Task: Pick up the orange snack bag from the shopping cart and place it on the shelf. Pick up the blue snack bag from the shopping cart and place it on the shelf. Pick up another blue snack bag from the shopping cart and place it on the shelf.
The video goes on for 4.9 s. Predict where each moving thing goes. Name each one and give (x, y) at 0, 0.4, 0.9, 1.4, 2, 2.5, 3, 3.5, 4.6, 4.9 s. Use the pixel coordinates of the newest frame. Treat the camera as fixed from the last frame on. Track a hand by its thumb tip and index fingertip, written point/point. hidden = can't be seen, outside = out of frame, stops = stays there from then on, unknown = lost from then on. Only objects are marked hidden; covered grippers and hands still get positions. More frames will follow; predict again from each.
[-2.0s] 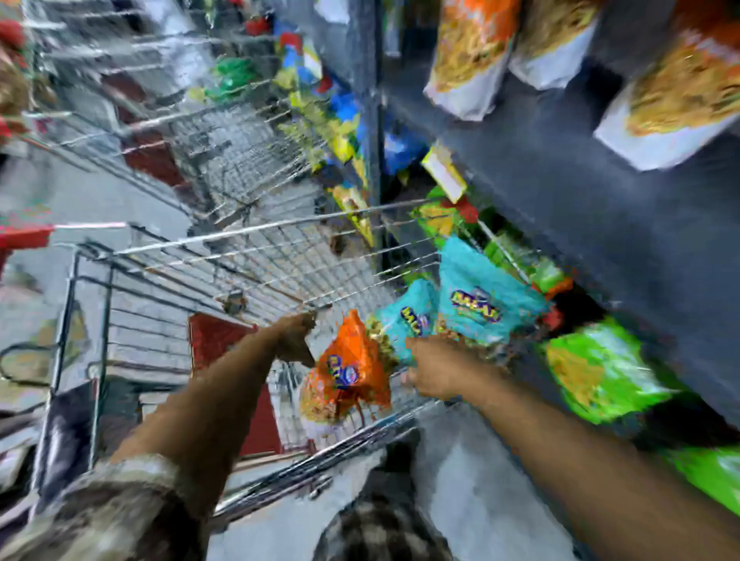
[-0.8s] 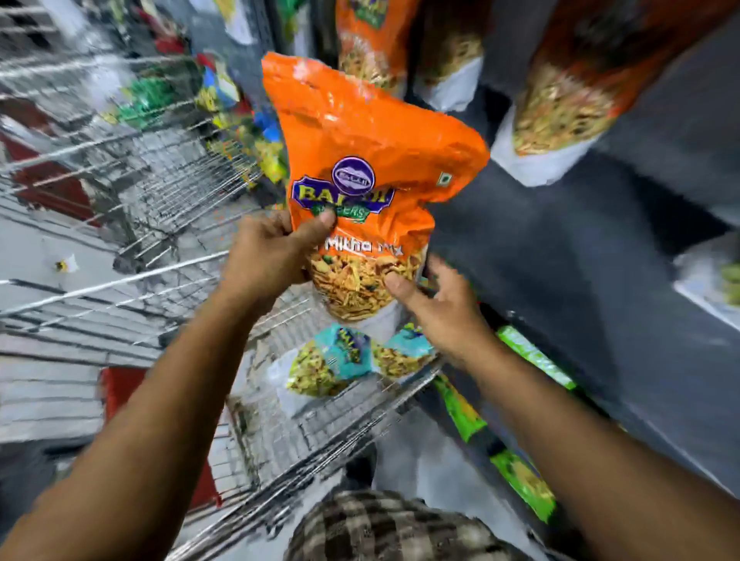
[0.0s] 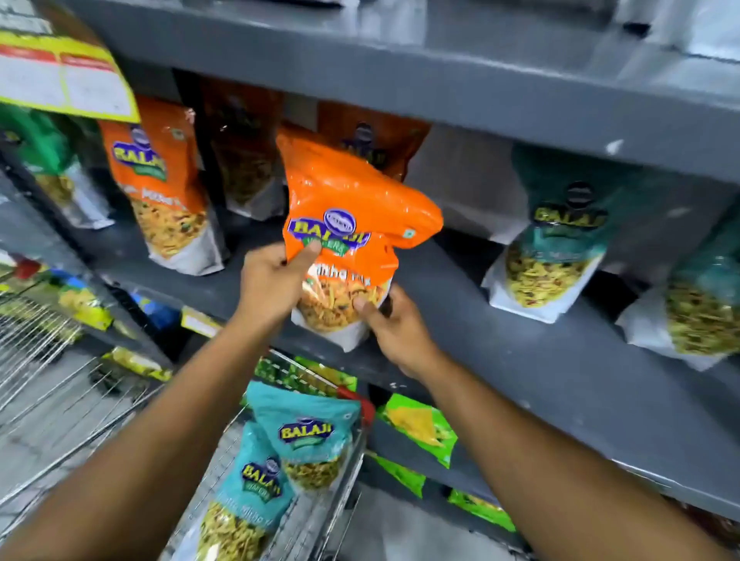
orange Balaji snack bag: (345, 237) (296, 208) (293, 229) stops
teal blue Balaji snack bag: (308, 434) (308, 434) (308, 434) (273, 436) (273, 325) (575, 306) (603, 307) stops
teal blue Balaji snack bag: (245, 500) (245, 500) (245, 500) (245, 500) (245, 500) (245, 500) (245, 500) (245, 500) (205, 450) (194, 409)
left hand: (317, 241)/(308, 272) (265, 226)/(275, 236) (282, 462)/(277, 458) (253, 449)/(251, 479) (226, 347)/(223, 392) (529, 316)/(511, 346) (374, 367)/(392, 375) (152, 502)/(157, 517) (193, 527)/(185, 526) (191, 502)/(185, 481)
right hand: (356, 299)/(358, 288) (312, 263)/(328, 248) (290, 425)/(288, 420) (316, 470)/(319, 444) (344, 372)/(347, 338) (589, 362)/(589, 337) (568, 425)/(587, 404) (241, 468)/(234, 465) (229, 442)/(234, 434) (235, 410)/(228, 394)

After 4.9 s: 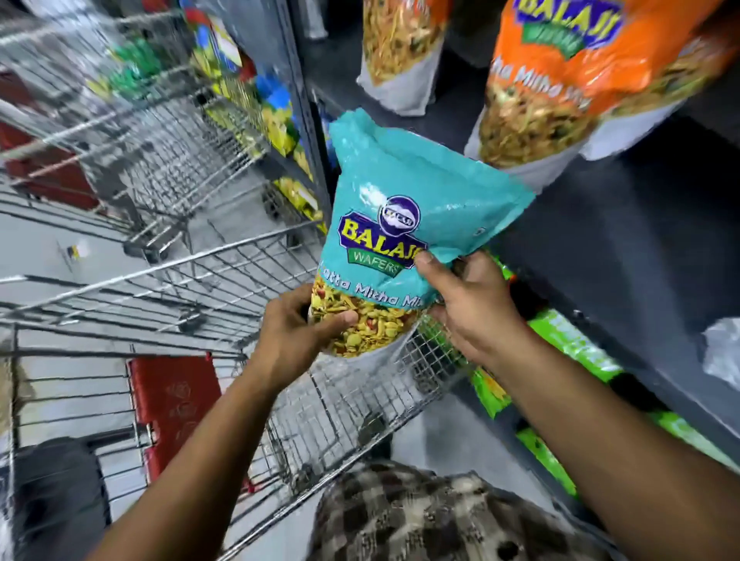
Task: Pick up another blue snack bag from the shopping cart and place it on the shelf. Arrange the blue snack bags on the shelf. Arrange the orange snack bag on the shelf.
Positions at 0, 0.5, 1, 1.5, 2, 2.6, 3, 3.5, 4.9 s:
teal blue Balaji snack bag: (724, 350) (724, 350) (724, 350) (724, 350) (724, 350) (724, 350) (724, 350) outside outside
teal blue Balaji snack bag: (387, 243) outside outside outside outside outside outside outside hidden
left hand: (355, 321)/(354, 302) (674, 477)/(677, 421) outside outside outside outside outside outside (504, 160)/(447, 92)
right hand: (419, 261)/(417, 243) outside outside unknown

